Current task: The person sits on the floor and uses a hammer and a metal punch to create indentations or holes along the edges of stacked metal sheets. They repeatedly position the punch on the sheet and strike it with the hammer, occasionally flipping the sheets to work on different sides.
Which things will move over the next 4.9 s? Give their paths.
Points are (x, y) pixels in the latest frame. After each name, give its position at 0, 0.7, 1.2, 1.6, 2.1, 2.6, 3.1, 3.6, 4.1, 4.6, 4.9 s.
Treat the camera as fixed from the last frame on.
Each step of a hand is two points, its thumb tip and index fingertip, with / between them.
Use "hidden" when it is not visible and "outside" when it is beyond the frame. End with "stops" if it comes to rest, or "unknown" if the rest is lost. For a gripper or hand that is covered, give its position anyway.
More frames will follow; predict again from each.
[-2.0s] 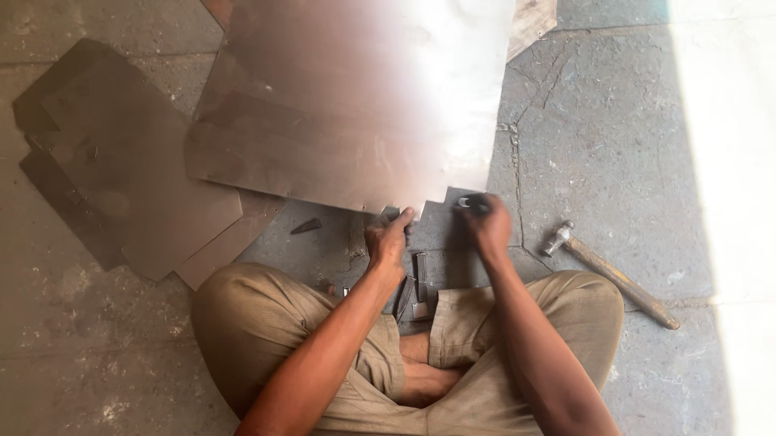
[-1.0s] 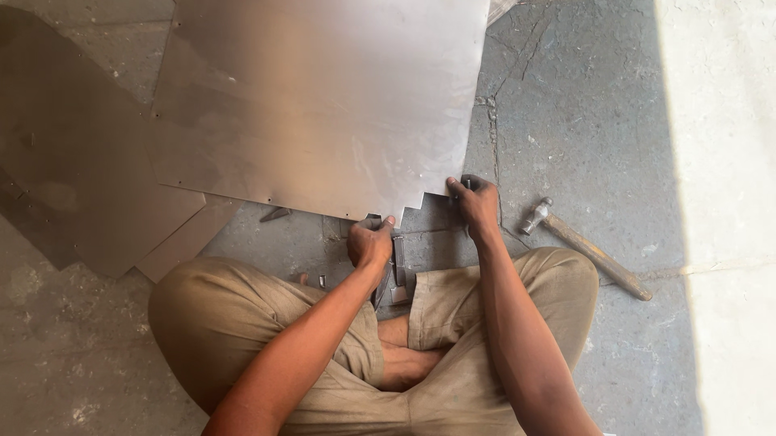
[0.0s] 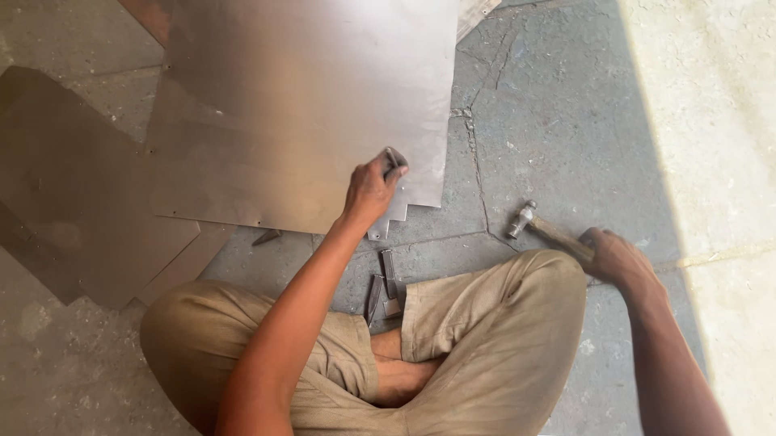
ball-peen hammer with wooden handle: (570, 243) (560, 155) (569, 198) (508, 195) (452, 202) (465, 205) (440, 197) (446, 228) (401, 195) (379, 189) (383, 192)
large shiny metal sheet with notched corners: (308, 87) (308, 87) (308, 87) (308, 87) (308, 87) (308, 87) (308, 87) (293, 54) (264, 55) (260, 76) (260, 76)
thin steel punch: (393, 159) (397, 170) (401, 176) (399, 180) (403, 182) (383, 157) (395, 171) (369, 144) (324, 167) (328, 172) (329, 171)
left hand: (405, 164)/(398, 168) (404, 173)/(397, 174) (407, 177)/(401, 171) (403, 185)/(398, 178) (409, 184)/(404, 179) (394, 157)/(390, 163) (408, 175)/(396, 171) (381, 149)/(369, 156) (349, 190)/(325, 178) stops
right hand: (566, 251)/(579, 240) (508, 210)/(523, 202) (494, 222)/(508, 219) (476, 231)/(497, 224) (467, 245)/(486, 240) (467, 246)/(489, 245) (452, 233)/(470, 225) (440, 228)/(441, 233) (416, 239)/(433, 220) (402, 210)/(415, 199) (407, 210)/(423, 202)

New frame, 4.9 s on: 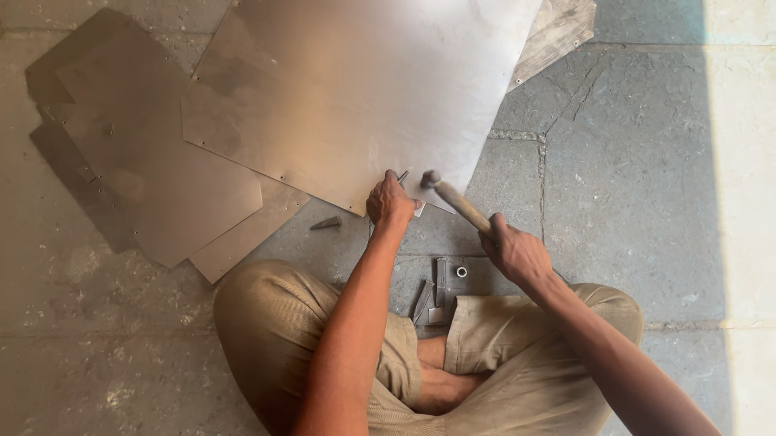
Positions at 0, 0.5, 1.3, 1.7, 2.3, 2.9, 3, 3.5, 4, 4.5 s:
ball-peen hammer with wooden handle: (473, 214) (475, 210) (613, 267) (590, 225) (558, 205) (616, 272) stops
large shiny metal sheet with notched corners: (367, 73) (372, 63) (390, 45) (399, 59) (392, 45) (438, 76) (437, 104) (445, 108) (350, 72) (312, 37)
thin steel punch: (401, 178) (401, 178) (361, 231) (372, 230) (388, 228) (356, 265) (338, 291) (314, 282) (350, 224) (380, 174)
left hand: (420, 204)/(395, 187) (420, 205)/(395, 186) (388, 214)/(389, 225) (424, 225)/(402, 234) (418, 222)/(417, 229) (392, 265)/(389, 265) (377, 291)/(370, 295) (350, 283)/(348, 292) (89, 89)/(97, 116) (395, 176)/(402, 196)
right hand: (481, 235)/(498, 230) (484, 231)/(501, 227) (627, 295)/(641, 301) (611, 262)/(626, 251) (568, 232)/(585, 230) (598, 128)/(549, 142) (580, 121)/(538, 136) (545, 168)/(542, 177) (417, 265)/(411, 258) (515, 197)/(521, 190)

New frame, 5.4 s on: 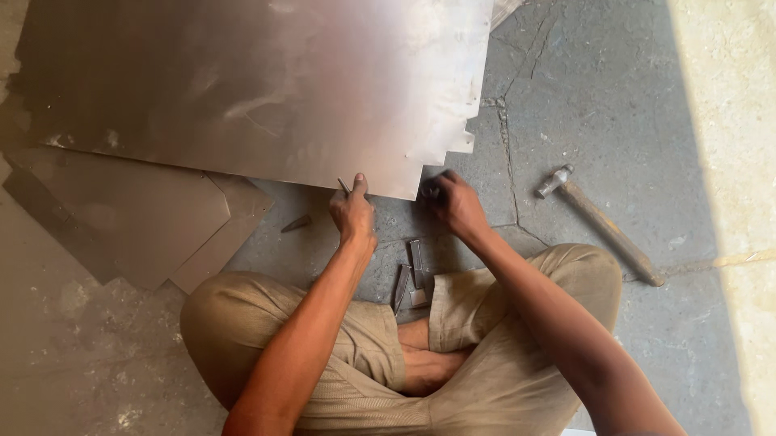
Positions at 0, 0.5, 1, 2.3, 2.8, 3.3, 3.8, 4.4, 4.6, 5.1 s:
ball-peen hammer with wooden handle: (603, 224) (603, 224) (603, 224) (537, 191) (511, 161) (480, 187) (490, 192) (513, 223) (507, 224) (513, 208)
large shiny metal sheet with notched corners: (261, 67) (269, 70) (264, 70) (261, 57) (261, 57) (261, 57) (261, 57) (261, 57) (262, 64) (265, 50)
thin steel punch: (344, 189) (361, 203) (360, 206) (415, 154) (423, 158) (420, 160) (416, 162) (359, 189) (385, 216) (415, 162)
left hand: (360, 177)/(366, 187) (373, 194)/(376, 216) (375, 197)/(378, 219) (424, 155)/(418, 156) (428, 160)/(423, 157) (428, 164)/(423, 157) (426, 165)/(421, 164) (378, 190)/(382, 197) (398, 214)/(395, 225) (424, 157)/(423, 153)
right hand: (435, 209)/(427, 193) (470, 168)/(462, 169) (463, 175)/(461, 174) (542, 234)/(561, 229) (538, 202)/(544, 209) (498, 217)/(508, 208) (492, 233)/(508, 227) (496, 226)/(500, 230) (491, 228)/(495, 233) (491, 234)/(501, 231)

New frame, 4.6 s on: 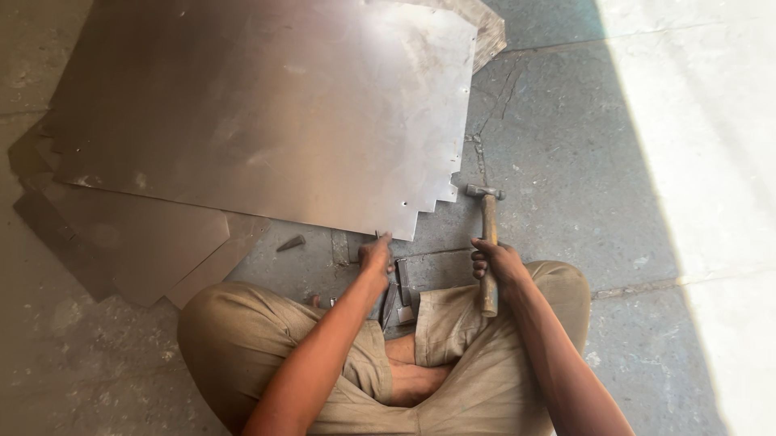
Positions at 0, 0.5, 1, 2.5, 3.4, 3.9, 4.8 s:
ball-peen hammer with wooden handle: (489, 240) (490, 222) (452, 198) (471, 199) (478, 192) (474, 206) (423, 207)
large shiny metal sheet with notched corners: (267, 105) (272, 93) (272, 93) (253, 112) (262, 117) (262, 117) (249, 129)
thin steel punch: (377, 239) (404, 183) (410, 180) (389, 177) (388, 182) (397, 180) (355, 189)
left hand: (389, 236)/(387, 246) (410, 177)/(409, 175) (421, 180)/(415, 174) (404, 194)/(386, 184) (408, 196)/(387, 184) (408, 196)/(389, 186) (364, 197)/(345, 200)
right hand: (474, 240)/(479, 245) (474, 241)/(482, 238) (463, 234)/(476, 221) (483, 210)/(492, 202) (489, 213)/(499, 204) (495, 229)/(504, 219) (445, 222)/(457, 216)

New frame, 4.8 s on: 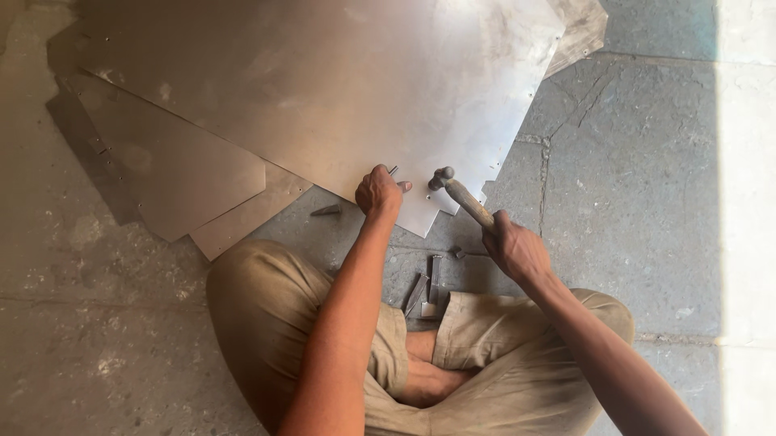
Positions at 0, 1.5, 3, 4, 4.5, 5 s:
ball-peen hammer with wooden handle: (478, 212) (495, 202) (635, 295) (635, 295) (635, 295) (583, 275)
large shiny metal sheet with notched corners: (315, 79) (329, 56) (428, 64) (640, 240) (762, 341) (762, 341)
stained metal sheet with rusty edge: (580, 30) (580, 30) (580, 30) (580, 30) (467, 18) (415, 4)
thin steel punch: (393, 172) (432, 280) stops
left hand: (409, 183)/(388, 181) (417, 205)/(411, 217) (359, 153)/(360, 156) (709, 397)/(689, 404) (385, 136)/(381, 144) (369, 121)/(364, 127)
right hand: (486, 232)/(500, 229) (492, 217)/(499, 190) (583, 203)/(567, 204) unknown

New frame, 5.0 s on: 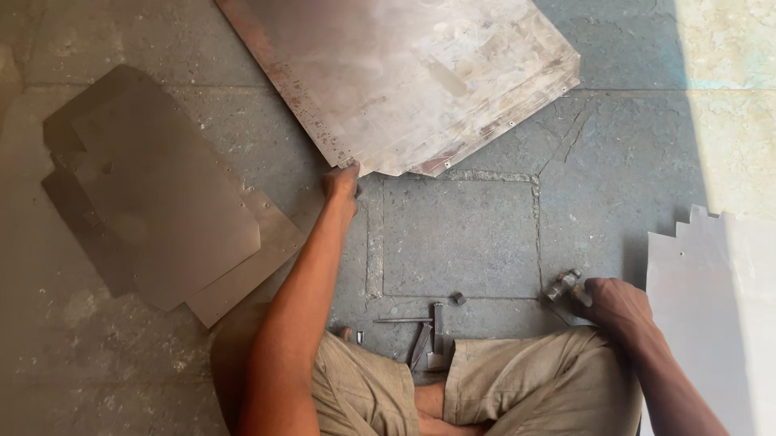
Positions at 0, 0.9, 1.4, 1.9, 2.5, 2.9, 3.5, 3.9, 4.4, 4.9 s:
ball-peen hammer with wooden handle: (584, 299) (565, 273) (591, 289) (597, 306) (523, 252) (495, 241) (496, 256) (493, 264) (498, 263) (534, 261)
stained metal sheet with rusty edge: (388, 55) (457, 98) (535, 107) (547, 118) (543, 125) (547, 137) stops
left hand: (356, 162)/(352, 168) (376, 256)/(371, 269) (410, 227)/(403, 235) (425, 217)/(417, 219) (428, 207)/(408, 218) (431, 216)/(410, 219) (433, 215)/(411, 219) (432, 215)/(409, 217) (429, 215)/(405, 220) (423, 255)/(411, 251)
right hand: (576, 308)/(595, 301) (567, 202)/(560, 207) (590, 274)/(597, 275) (589, 310)/(597, 303) (525, 274)/(542, 263) (497, 267)/(504, 236) (502, 287)/(503, 250) (499, 284)/(498, 250) (504, 278)/(499, 246) (538, 284)/(541, 264)

